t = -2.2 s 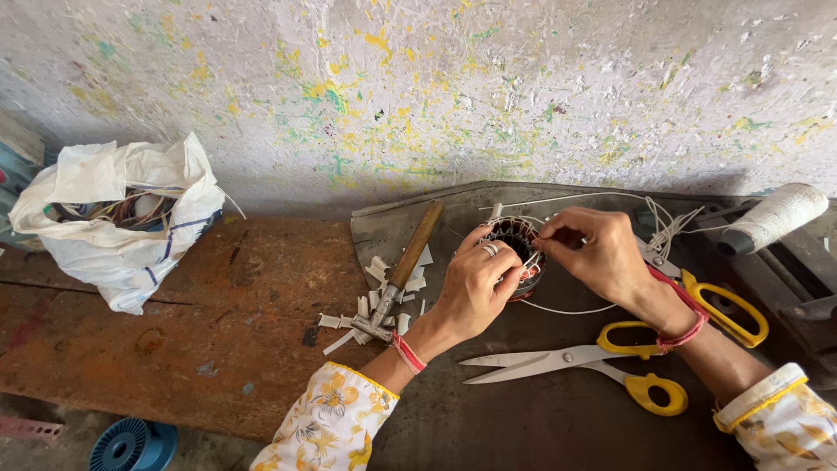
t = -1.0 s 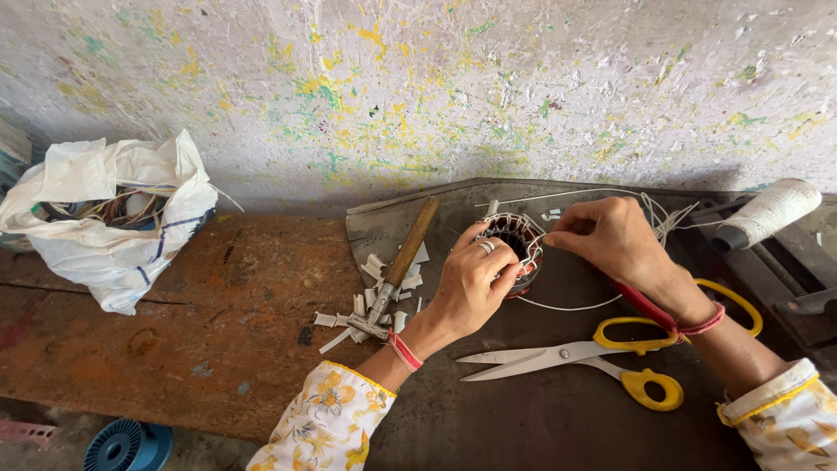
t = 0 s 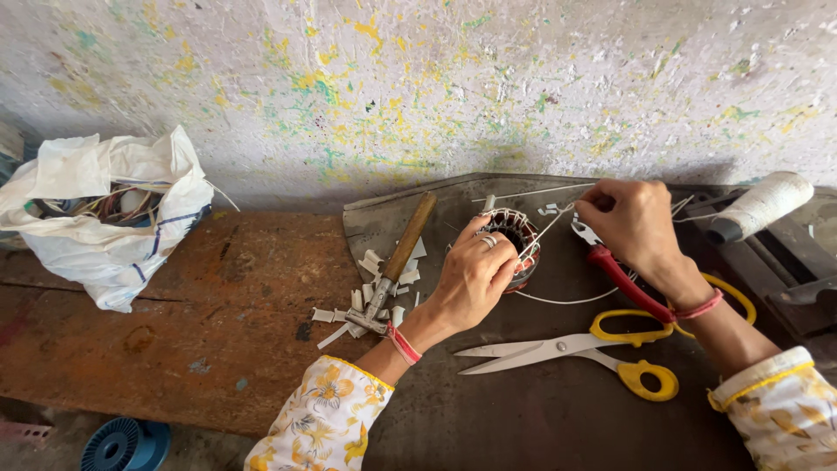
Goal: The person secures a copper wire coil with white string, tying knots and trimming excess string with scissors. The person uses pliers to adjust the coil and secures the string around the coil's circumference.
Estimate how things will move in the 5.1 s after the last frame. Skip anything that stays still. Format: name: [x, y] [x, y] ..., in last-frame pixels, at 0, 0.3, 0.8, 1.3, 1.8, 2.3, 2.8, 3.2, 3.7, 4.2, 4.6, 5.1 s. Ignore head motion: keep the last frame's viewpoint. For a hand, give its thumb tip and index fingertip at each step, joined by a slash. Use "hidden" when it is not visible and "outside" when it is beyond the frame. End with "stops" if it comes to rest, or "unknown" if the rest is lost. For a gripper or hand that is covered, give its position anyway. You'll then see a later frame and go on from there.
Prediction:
white lacing string: [545, 230] [551, 243] [557, 241] [546, 240] [560, 232] [559, 245] [542, 262] [537, 264] [530, 271] [529, 276] [533, 272] [534, 271]
right hand: [582, 200]/[585, 196] [578, 220]/[578, 216] [597, 230]/[584, 226] [612, 222]/[594, 217] [629, 197]/[622, 210] [620, 202]/[618, 206] [579, 261]/[569, 245] [570, 255]/[558, 247] [548, 289]/[553, 279] [545, 291]/[553, 283] stops

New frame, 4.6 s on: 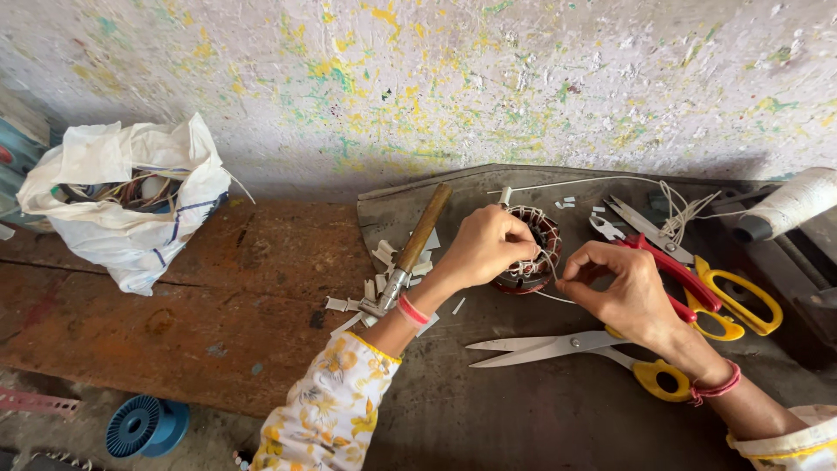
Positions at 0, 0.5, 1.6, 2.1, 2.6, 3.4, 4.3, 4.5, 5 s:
right hand: [563, 286]/[571, 279] [560, 285]/[570, 280] [564, 275]/[556, 265] [560, 277]/[568, 270] [554, 281]/[561, 262] [562, 270]/[564, 254] stops

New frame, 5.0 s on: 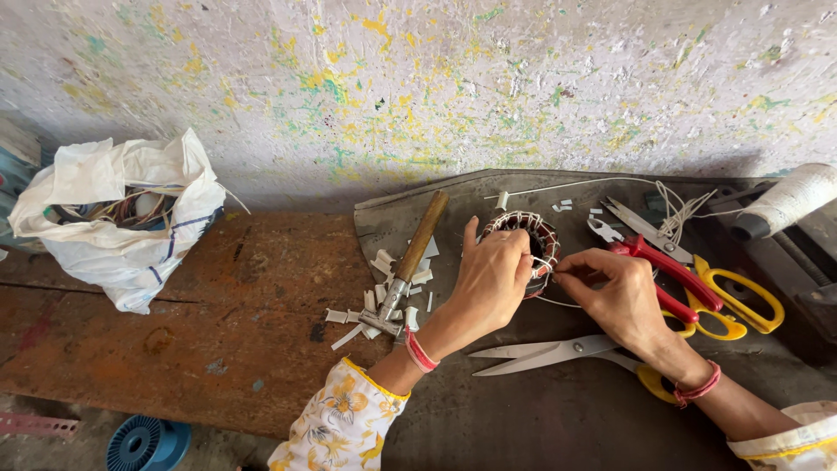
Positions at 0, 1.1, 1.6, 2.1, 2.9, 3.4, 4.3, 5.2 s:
left hand: [528, 257]/[522, 260] [529, 255]/[524, 260] [530, 257]/[525, 258] [525, 257]/[521, 257] [527, 253]/[526, 257] [534, 259]/[529, 261] [535, 259]/[530, 264] [553, 291]/[532, 274]
right hand: [560, 277]/[559, 263] [556, 280]/[540, 261] [546, 260]/[543, 246] [559, 237]/[560, 225] [538, 277]/[535, 271] [585, 233]/[580, 238] [561, 275]/[564, 266] [577, 247]/[568, 273]

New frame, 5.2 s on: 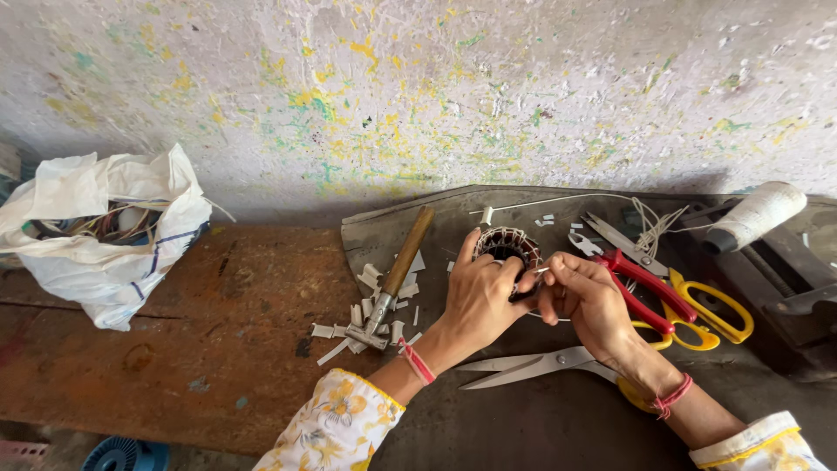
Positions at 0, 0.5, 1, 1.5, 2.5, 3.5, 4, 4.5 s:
white lacing string: [540, 271] [538, 278] [553, 255] [539, 270] [555, 266] stops
left hand: [538, 301]/[517, 285] [542, 296]/[528, 278] [546, 303]/[535, 266] [531, 272]/[533, 270] [540, 275]/[539, 270] [541, 275]/[542, 267] stops
right hand: [559, 258]/[552, 284] [551, 270]/[541, 292] [575, 247]/[563, 267] [551, 258]/[545, 268] [585, 246]/[576, 254] [563, 254]/[556, 266] [558, 257]/[552, 274] [595, 255]/[600, 229]

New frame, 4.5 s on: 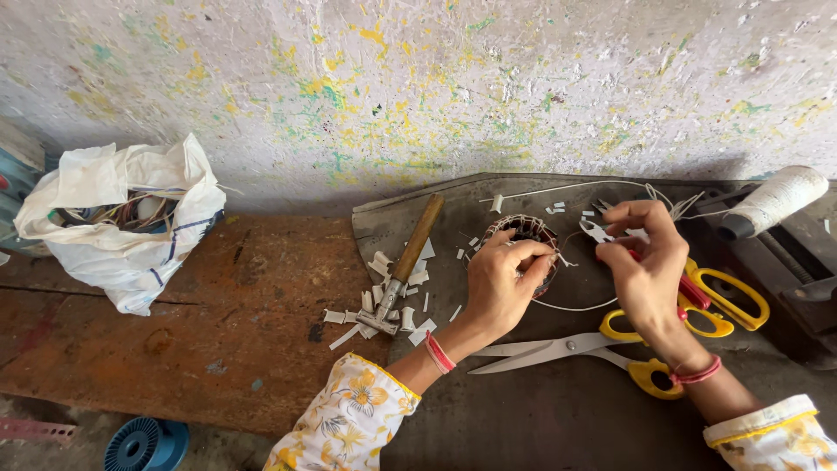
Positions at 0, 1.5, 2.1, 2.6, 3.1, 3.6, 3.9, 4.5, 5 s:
white lacing string: [562, 258] [565, 253] [556, 257] [573, 260] [540, 239] [566, 244] [567, 245] [565, 259] [560, 242]
left hand: [551, 257]/[550, 250] [551, 262]/[552, 259] [551, 263]/[554, 257] [555, 262]/[556, 258] [535, 246]/[539, 245] [526, 295]/[488, 291] [528, 275]/[513, 273] [557, 283]/[534, 275] [558, 303]/[535, 292]
right hand: [604, 243]/[610, 216] [607, 241]/[601, 214] [563, 265]/[561, 247] [612, 231]/[607, 219] [533, 279]/[533, 261] [560, 250]/[551, 254] [568, 247]/[559, 253] [575, 240]/[573, 246] [556, 232]/[562, 243]

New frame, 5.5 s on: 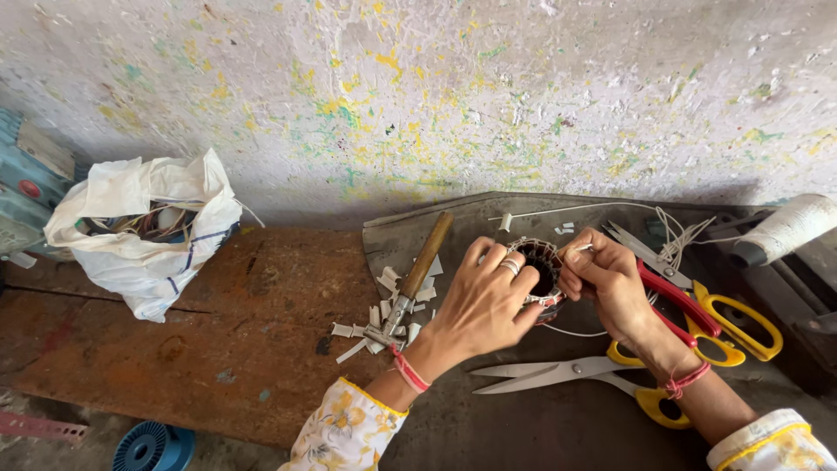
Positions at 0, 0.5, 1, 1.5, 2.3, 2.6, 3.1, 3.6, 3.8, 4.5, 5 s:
white lacing string: [566, 264] [575, 258] [574, 263] [572, 265] [559, 274] [537, 263] [528, 257] [523, 267] [528, 274] [537, 298] [534, 307]
left hand: [545, 303]/[528, 282] [521, 299]/[524, 300] [535, 287]/[535, 294] [538, 283]/[532, 282] [556, 286]/[551, 286] [540, 270]/[536, 283] [536, 268]/[531, 282] [529, 270]/[523, 282] [535, 274]/[528, 280] [571, 364]/[558, 335] [539, 290]/[537, 283]
right hand: [570, 248]/[572, 258] [575, 248]/[581, 260] [575, 250]/[575, 260] [576, 252]/[575, 260] [558, 264]/[560, 250] [529, 322]/[525, 300] [539, 304]/[522, 295] [548, 296]/[540, 285] [550, 289]/[545, 281] stops

